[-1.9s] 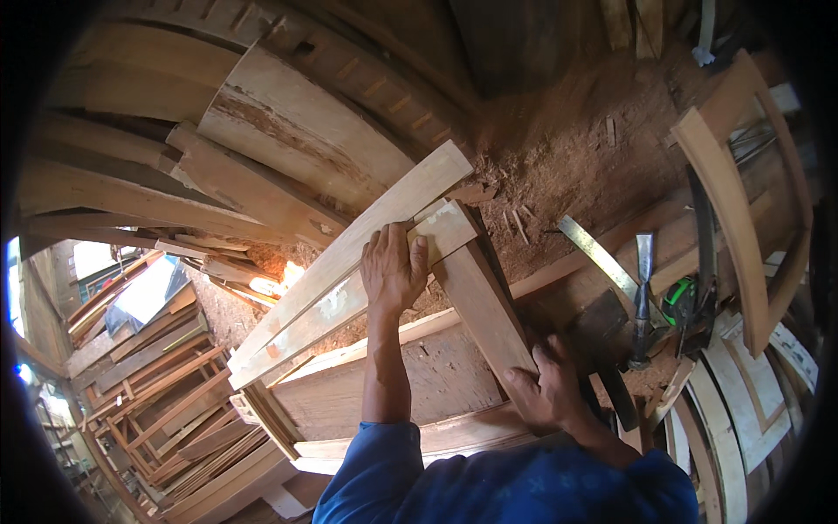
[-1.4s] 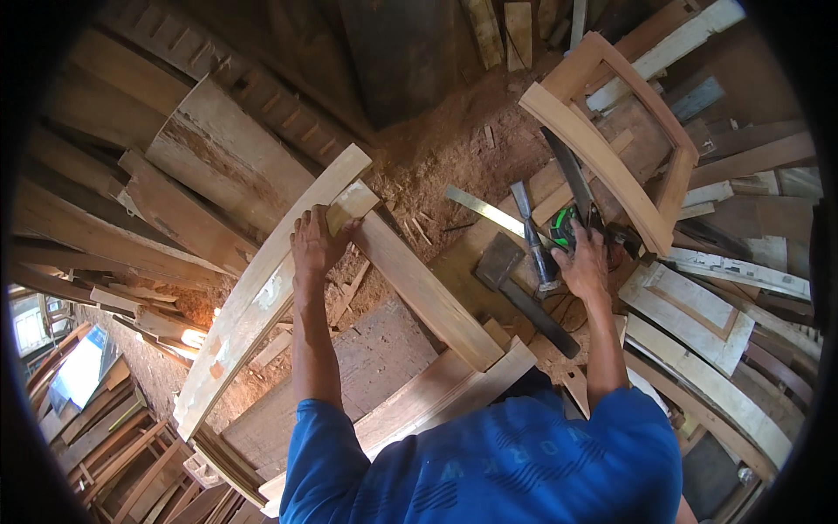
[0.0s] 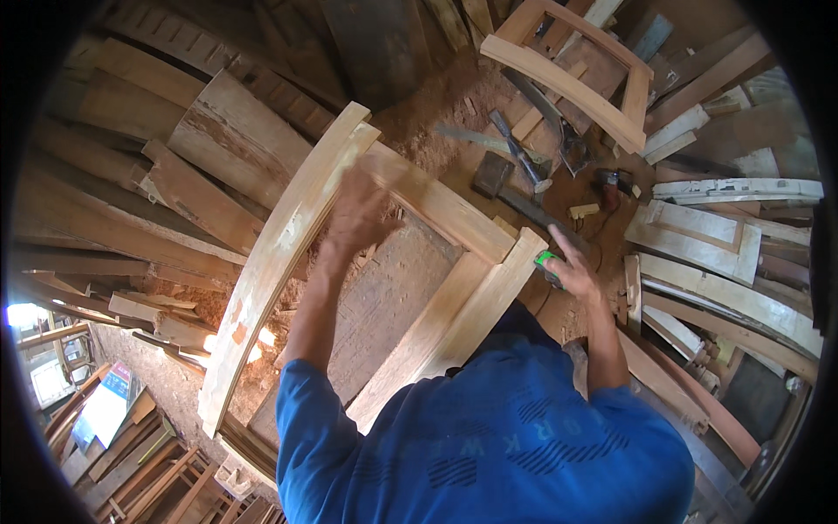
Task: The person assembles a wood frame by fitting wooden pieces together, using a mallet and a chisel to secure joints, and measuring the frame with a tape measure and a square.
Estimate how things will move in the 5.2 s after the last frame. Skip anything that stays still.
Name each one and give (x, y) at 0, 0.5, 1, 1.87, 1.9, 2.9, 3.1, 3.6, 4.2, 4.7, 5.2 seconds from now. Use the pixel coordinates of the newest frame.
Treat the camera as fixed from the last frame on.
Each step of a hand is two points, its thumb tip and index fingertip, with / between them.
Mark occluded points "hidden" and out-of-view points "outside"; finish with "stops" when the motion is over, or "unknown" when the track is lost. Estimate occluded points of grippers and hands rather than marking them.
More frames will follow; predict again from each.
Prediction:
green and black tape measure: (547, 263) (543, 266) (539, 264) (552, 257) (548, 257) (547, 266) (547, 271) (551, 268) (550, 284) stops
long rectangular wooden frame: (281, 249) (287, 240) (280, 247) (289, 238) (289, 240) (293, 234) (289, 236) (283, 242) (279, 270) (278, 271) (282, 265)
short wooden crosspiece: (439, 204) (432, 208) (429, 211) (425, 215) (425, 216) (423, 219) (424, 218) (431, 215) (443, 221) stops
left hand: (401, 225)/(405, 166) (443, 239)/(460, 200) (337, 180)/(316, 162) (457, 244)/(460, 189) (467, 251)/(474, 197) (466, 265)/(477, 225) (466, 265)/(479, 227) (455, 221)/(448, 170) (359, 176)/(329, 177) stops
right hand: (547, 261)/(552, 227) (541, 271)/(538, 242) (528, 268)/(538, 240) (537, 257)/(546, 242) (533, 259)/(541, 245) (525, 257)/(529, 254) (523, 264)/(539, 255) (532, 260)/(542, 249) (535, 276)/(536, 267) stops

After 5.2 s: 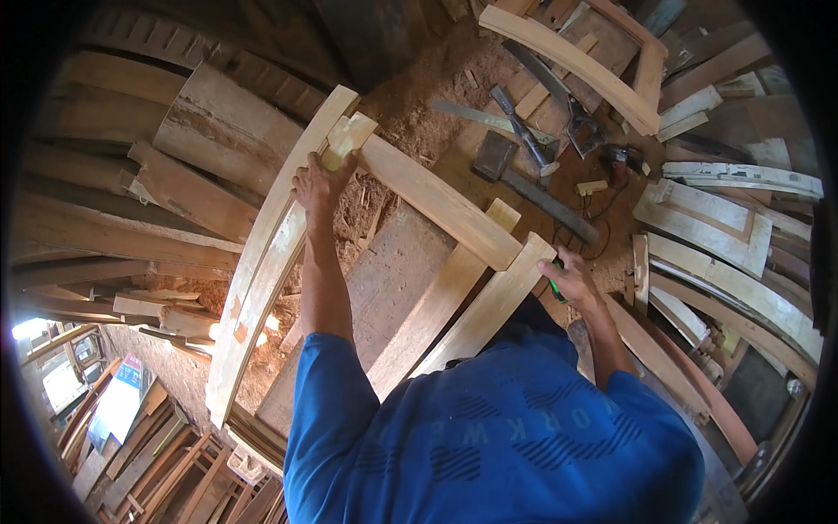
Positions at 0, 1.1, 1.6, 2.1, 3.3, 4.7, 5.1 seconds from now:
green and black tape measure: (557, 275) (546, 262) (550, 234) (444, 238) hidden hidden hidden
long rectangular wooden frame: (276, 259) (267, 246) (264, 256) (261, 276) (238, 345) (252, 295) (232, 356)
short wooden crosspiece: (441, 200) (423, 191) (437, 184) (426, 159) (315, 251) (411, 128) (312, 247)
left hand: (357, 158)/(318, 160) (338, 152)/(300, 155) (358, 233)/(382, 193) outside (283, 449)/(270, 467) (304, 487)/(312, 488) (320, 473)/(319, 482)
right hand: (540, 264)/(546, 254) (528, 250)/(533, 230) (535, 234)/(550, 202) (436, 249)/(439, 213) (266, 325)/(240, 308) (265, 306)/(243, 300) (265, 311)/(242, 302)

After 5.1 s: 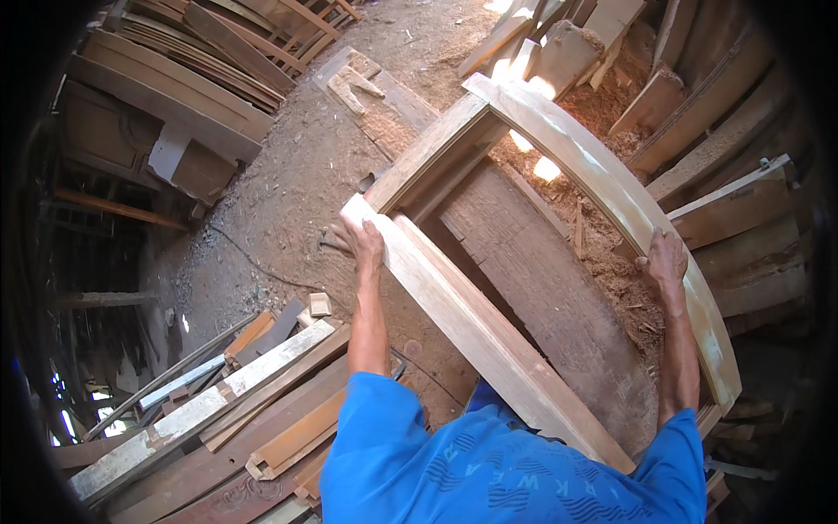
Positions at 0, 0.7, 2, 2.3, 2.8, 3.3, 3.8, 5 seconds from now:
green and black tape measure: hidden (642, 285) (571, 492) (571, 516) (589, 496) (590, 502) (618, 489) (621, 498)
long rectangular wooden frame: (615, 190) (662, 241) (712, 319) (714, 331) (721, 338) (723, 344) (731, 362) (699, 295)
short wooden crosspiece: (707, 422) (700, 451) (679, 448) (679, 446) (677, 441) (674, 442) (680, 454) (680, 454)
left hand: (366, 215)/(345, 205) (431, 165)/(413, 147) (680, 323)/(710, 302) (683, 392)/(688, 381) (718, 343)/(735, 320) (707, 341)/(715, 318) (603, 477)/(605, 469) (695, 341)/(716, 321)
right hand: (646, 262)/(661, 235) (627, 285)/(663, 258) (590, 484)/(592, 480) (586, 519)/(594, 503) (600, 492)/(597, 490) (604, 496)/(610, 492) (612, 484)/(639, 486) (623, 492)/(628, 491)

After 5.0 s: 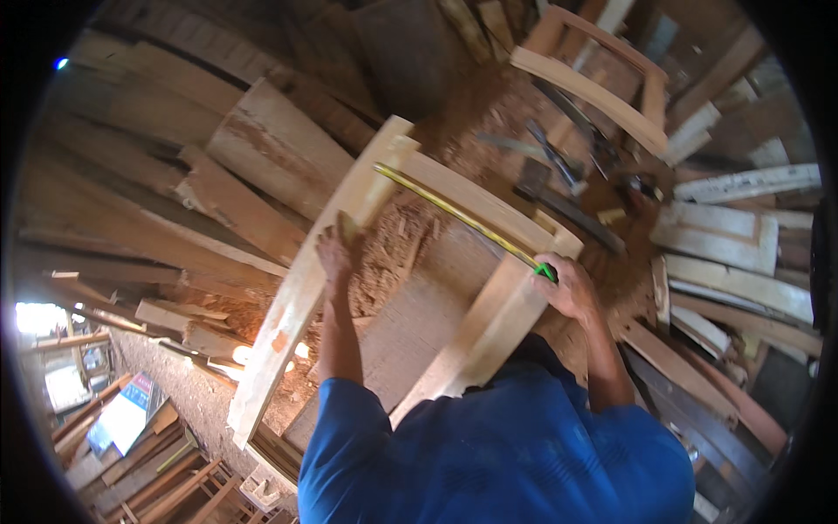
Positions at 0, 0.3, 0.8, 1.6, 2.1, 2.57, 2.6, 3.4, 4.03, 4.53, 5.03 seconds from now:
green and black tape measure: (547, 272) (584, 307) (581, 310) (587, 292) (577, 279) (576, 224) (576, 220) (568, 144) (575, 146) stops
long rectangular wooden frame: (308, 278) (316, 274) (312, 272) (320, 260) (347, 229) (345, 223) (346, 224) (318, 266) (321, 264) (308, 274) (309, 275)
short wooden crosspiece: (477, 203) (477, 203) (477, 203) (477, 203) (460, 235) (448, 246) (449, 247) (459, 238) (476, 216) (479, 209) (478, 205)
left hand: (364, 233)/(339, 211) (359, 234)/(335, 212) (355, 233)/(333, 212) (343, 230)/(324, 217) (311, 237)/(305, 250) (310, 235)/(302, 245) (311, 234)/(303, 244) (332, 227)/(325, 235) (346, 227)/(332, 227) (319, 282)/(302, 285) (319, 281)/(301, 283)
right hand: (535, 280)/(540, 262) (572, 315)/(577, 295) (571, 317)/(577, 295) (580, 295)/(581, 280) (562, 288)/(555, 282) (564, 284)/(559, 283) (565, 284)/(560, 284) (560, 150)/(568, 128) (547, 235)/(547, 221) (545, 235)/(546, 225) (547, 239)/(546, 233)

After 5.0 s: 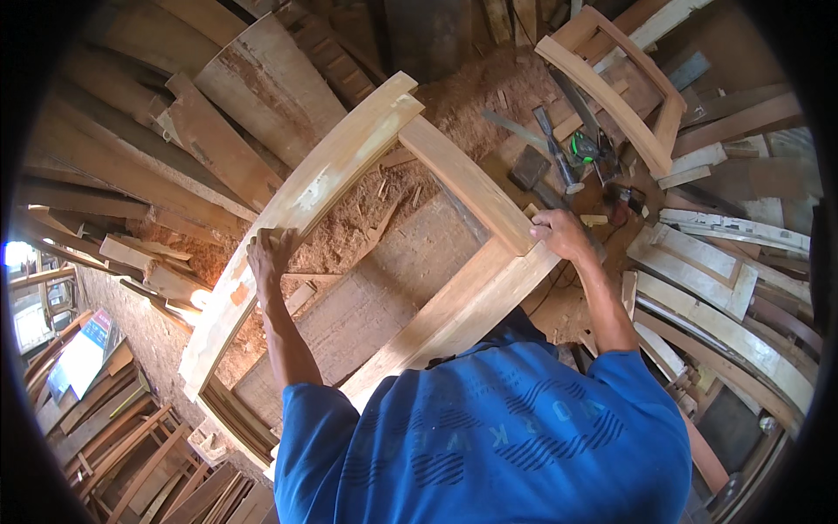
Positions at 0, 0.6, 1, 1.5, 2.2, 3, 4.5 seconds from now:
long rectangular wooden frame: (281, 225) (282, 224) (276, 233) (271, 239) (275, 234) (294, 220) (335, 171)
short wooden crosspiece: (469, 182) (472, 182) (471, 179) (473, 180) (474, 181) (463, 192) (437, 224)
left hand: (290, 231)/(271, 231) (294, 239)/(271, 224) (301, 249)/(273, 222) (299, 238)/(276, 215) (299, 241)/(281, 212) (340, 200)/(315, 171) (380, 140)/(361, 134)
right hand: (535, 232)/(534, 226) (512, 193)/(516, 173) (477, 202)/(488, 165) (467, 207)/(483, 167) (476, 204)/(493, 174) (553, 220)/(554, 214) (549, 254)/(541, 246)

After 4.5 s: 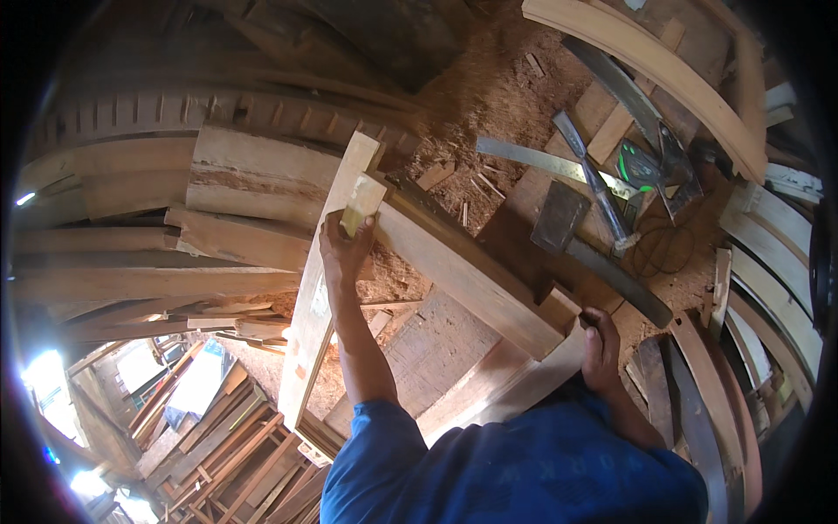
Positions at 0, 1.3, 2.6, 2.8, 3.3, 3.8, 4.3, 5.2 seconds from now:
long rectangular wooden frame: (317, 301) (324, 267) (345, 290) (348, 281) (336, 293) (311, 318) (309, 313) (306, 319)
short wooden crosspiece: (469, 279) (457, 281) (465, 298) (467, 293) (468, 291) (456, 262) (453, 240) (433, 234)
left hand: (369, 220)/(349, 215) (368, 227)/(339, 218) (358, 221)/(340, 224) (361, 218)/(343, 219) (370, 216)/(346, 215) (371, 250)/(330, 209) (359, 237)/(326, 211) (356, 243)/(318, 220)
right hand: (589, 329)/(583, 311) (582, 339)/(588, 320) (584, 354)/(581, 332) (583, 350)/(579, 327) (581, 342)/(579, 320) (494, 322)/(510, 263) (499, 311)/(522, 260) (472, 296)/(494, 247)

